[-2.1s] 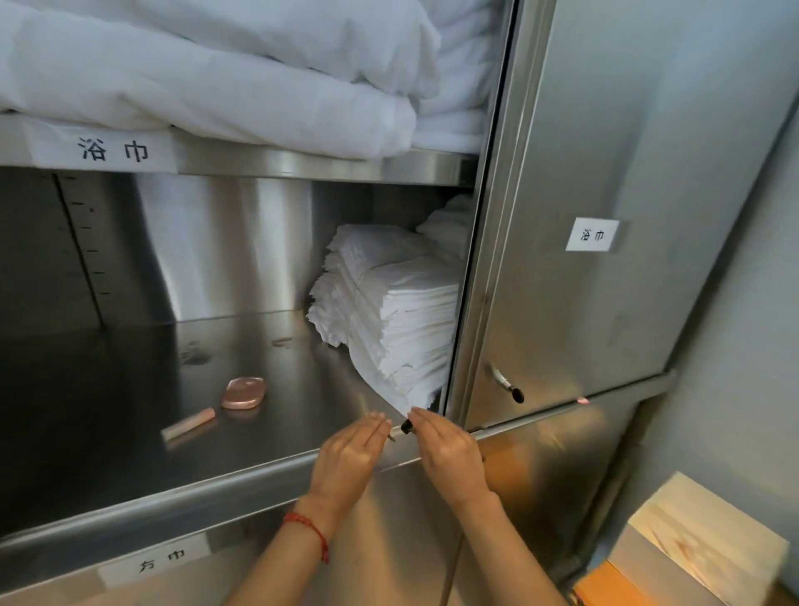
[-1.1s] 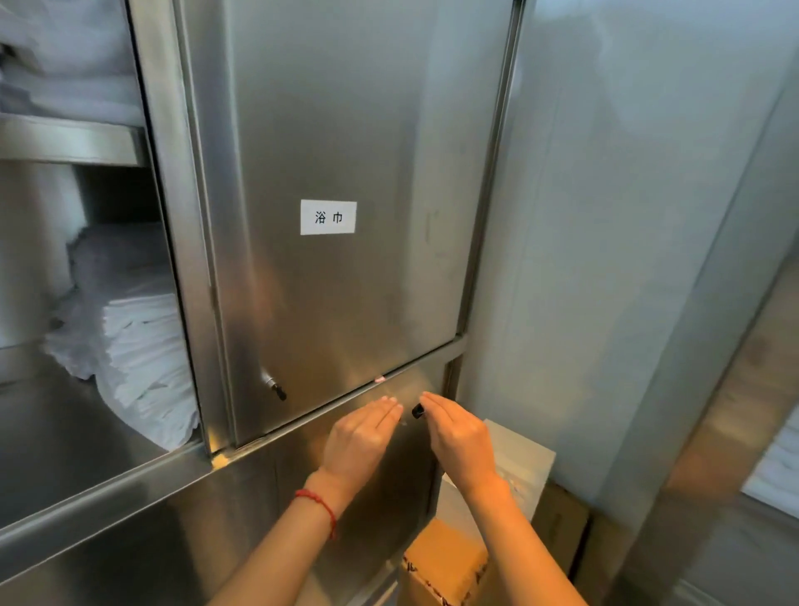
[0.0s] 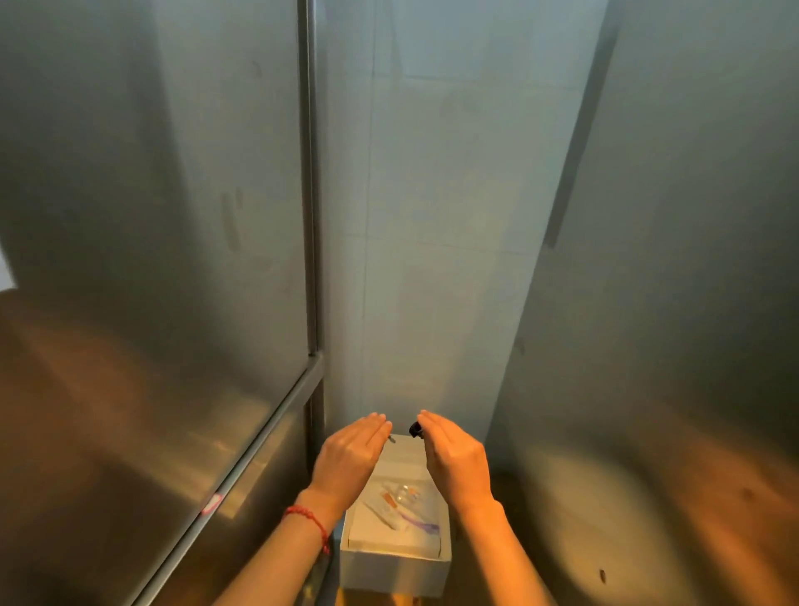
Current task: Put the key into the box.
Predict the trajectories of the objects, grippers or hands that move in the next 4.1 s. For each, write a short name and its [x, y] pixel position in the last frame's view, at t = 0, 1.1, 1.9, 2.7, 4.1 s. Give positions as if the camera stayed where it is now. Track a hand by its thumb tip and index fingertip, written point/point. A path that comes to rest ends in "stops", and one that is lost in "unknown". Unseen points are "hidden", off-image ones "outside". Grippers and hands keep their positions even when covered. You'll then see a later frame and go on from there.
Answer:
black-headed key: [416, 430] [423, 478] [409, 513] [403, 529] [402, 528]
black-headed key: [391, 439] [401, 470] hidden hidden [391, 509]
left hand: [369, 466]/[386, 433] [388, 504]/[400, 464] [385, 515]/[394, 488] [394, 544]/[397, 511] [398, 548]/[397, 516]
right hand: [425, 419]/[417, 418] [425, 486]/[424, 454] [413, 513]/[407, 487] [399, 538]/[396, 508] [399, 537]/[396, 512]

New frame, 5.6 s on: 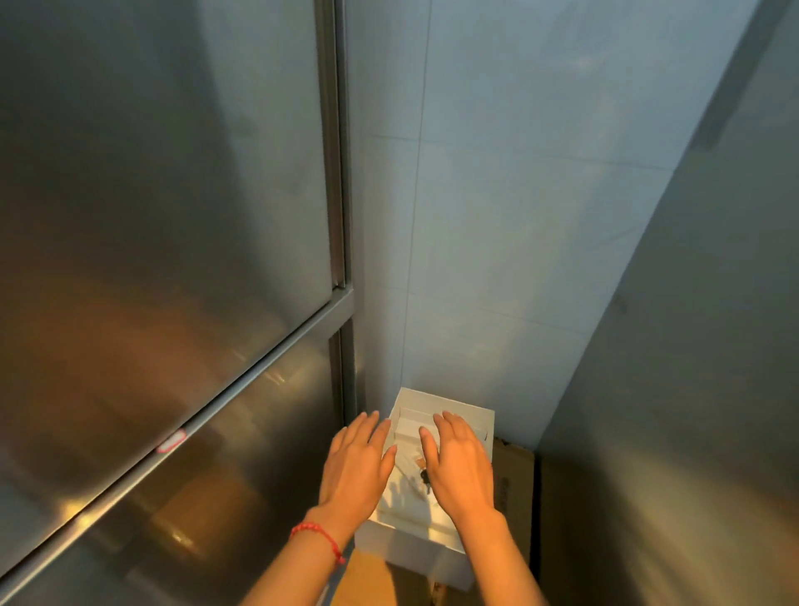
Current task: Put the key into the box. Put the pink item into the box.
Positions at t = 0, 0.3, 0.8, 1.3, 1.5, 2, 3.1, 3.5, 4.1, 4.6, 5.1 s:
left hand: [395, 435]/[388, 400] [370, 453]/[359, 410] [330, 508]/[314, 443] outside outside unknown
right hand: [425, 425]/[434, 403] [403, 439]/[415, 407] [373, 493]/[388, 438] outside outside unknown

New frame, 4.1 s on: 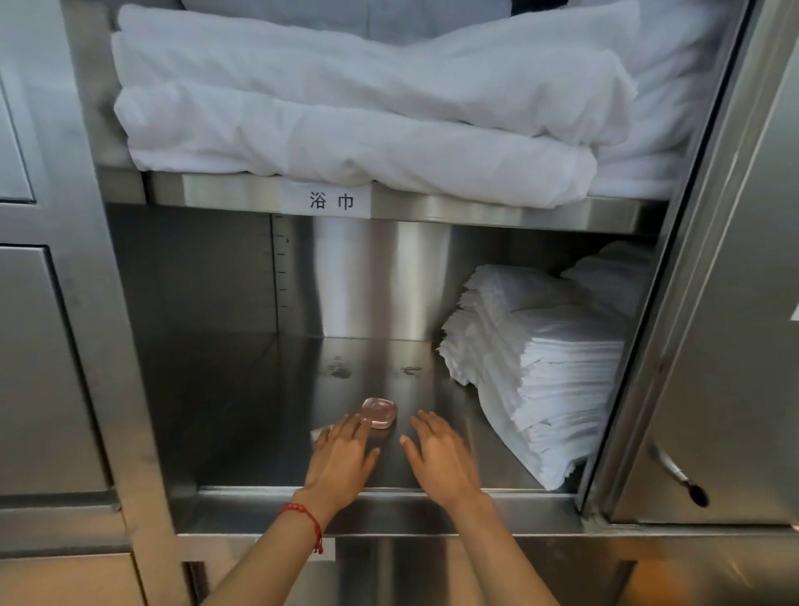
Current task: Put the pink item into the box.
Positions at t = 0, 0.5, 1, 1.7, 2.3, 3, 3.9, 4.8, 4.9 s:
pink lip gloss tube: [320, 434] [320, 434] [345, 427] [344, 430] [352, 435] [368, 464] [380, 480] [455, 492] [475, 496]
pink compact case: [378, 412] [378, 412] [375, 411] [372, 415] [381, 427] [397, 452] [409, 474] [489, 497] [508, 505]
left hand: [377, 438]/[370, 400] [351, 471]/[345, 438] [347, 440]/[345, 443] [340, 442]/[343, 429] [356, 459]/[357, 444] [353, 528]/[366, 476] [367, 536]/[377, 486] [438, 507]/[456, 485] [459, 509]/[475, 492]
right hand: [405, 428]/[411, 404] [379, 417]/[376, 399] [369, 420]/[365, 410] [367, 421]/[365, 412] [377, 443]/[374, 422] [393, 468]/[389, 450] [416, 496]/[403, 466] [496, 523]/[485, 485] [516, 530]/[504, 492]

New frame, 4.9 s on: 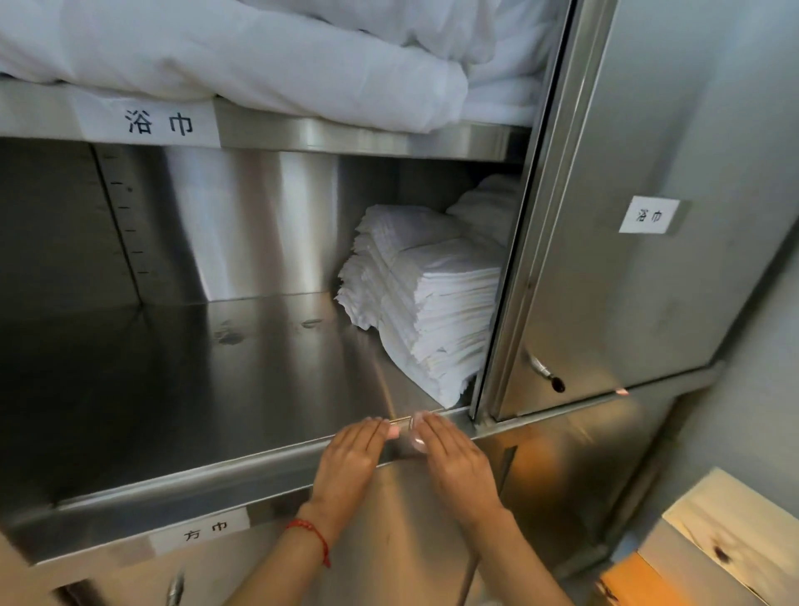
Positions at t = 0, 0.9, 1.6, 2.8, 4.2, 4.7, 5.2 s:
pink lip gloss tube: [392, 431] [625, 450] [754, 450] [798, 468] [755, 537] [739, 552] hidden
pink compact case: [423, 431] [642, 456] [766, 469] outside [765, 567] [748, 579] [737, 586]
left hand: [378, 447]/[392, 427] [604, 464]/[624, 446] [713, 472]/[754, 451] [757, 488]/[791, 468] [725, 554]/[750, 537] [712, 571]/[731, 552] [713, 587]/[729, 572]
right hand: [432, 451]/[419, 421] [661, 483]/[657, 448] [773, 502]/[781, 459] outside [758, 582]/[769, 549] [736, 588]/[748, 563] [721, 594]/[733, 570]

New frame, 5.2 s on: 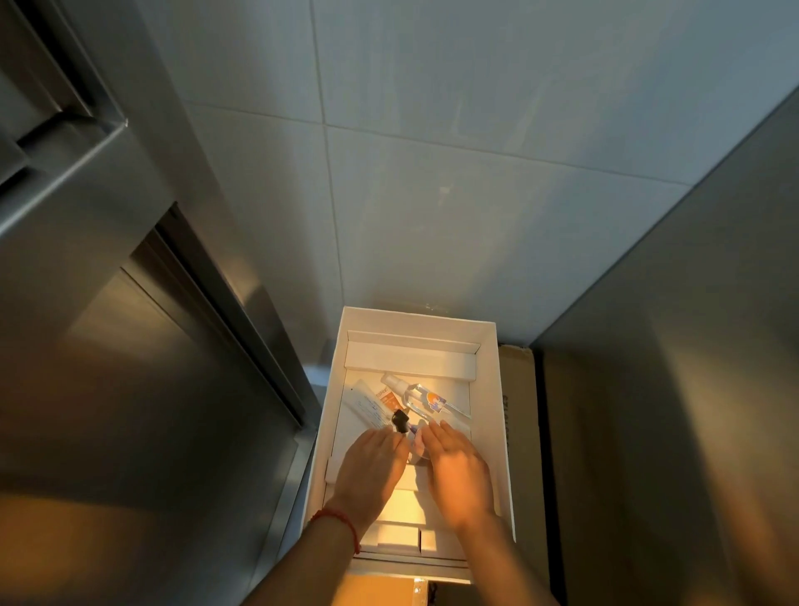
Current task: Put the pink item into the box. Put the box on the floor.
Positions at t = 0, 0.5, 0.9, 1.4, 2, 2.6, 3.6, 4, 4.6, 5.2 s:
pink compact case: [422, 441] [429, 442] [443, 424] [443, 529] stops
left hand: [404, 497]/[410, 460] [391, 495]/[403, 447] [404, 489]/[413, 442] [414, 502]/[423, 464] [404, 578]/[400, 540] outside/[396, 566] outside outside outside outside
right hand: [415, 503]/[413, 451] [422, 457]/[414, 417] [421, 496]/[420, 444] [425, 497]/[425, 458] [431, 561]/[421, 532] outside/[422, 563] outside outside outside outside

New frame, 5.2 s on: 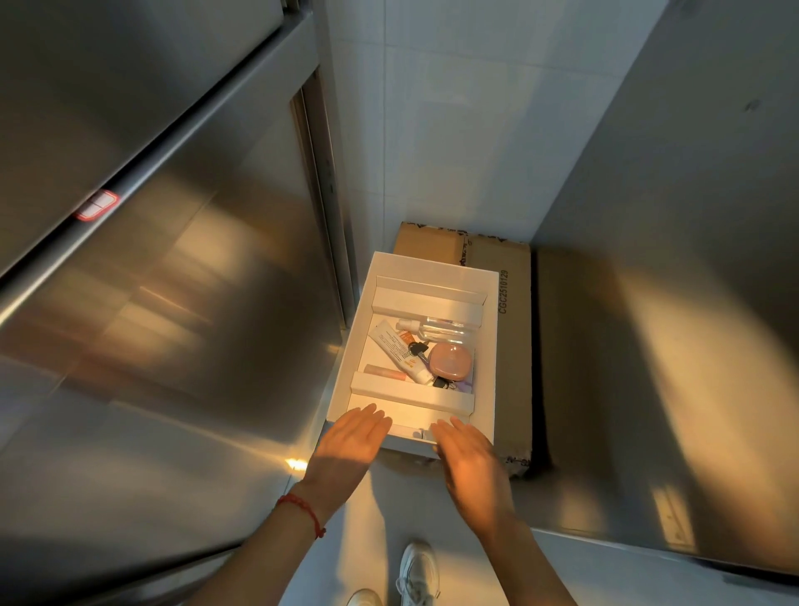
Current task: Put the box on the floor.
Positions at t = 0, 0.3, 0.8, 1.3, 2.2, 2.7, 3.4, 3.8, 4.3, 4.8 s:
left hand: [367, 458]/[384, 427] [354, 466]/[370, 427] [333, 473]/[353, 425] [339, 461]/[350, 432] [340, 449]/[349, 452] [351, 536]/[355, 532] outside outside unknown
right hand: [442, 449]/[433, 435] [455, 441]/[451, 430] [468, 467]/[457, 433] [471, 453]/[460, 444] [492, 477]/[477, 484] [536, 560]/[522, 559] outside outside outside unknown

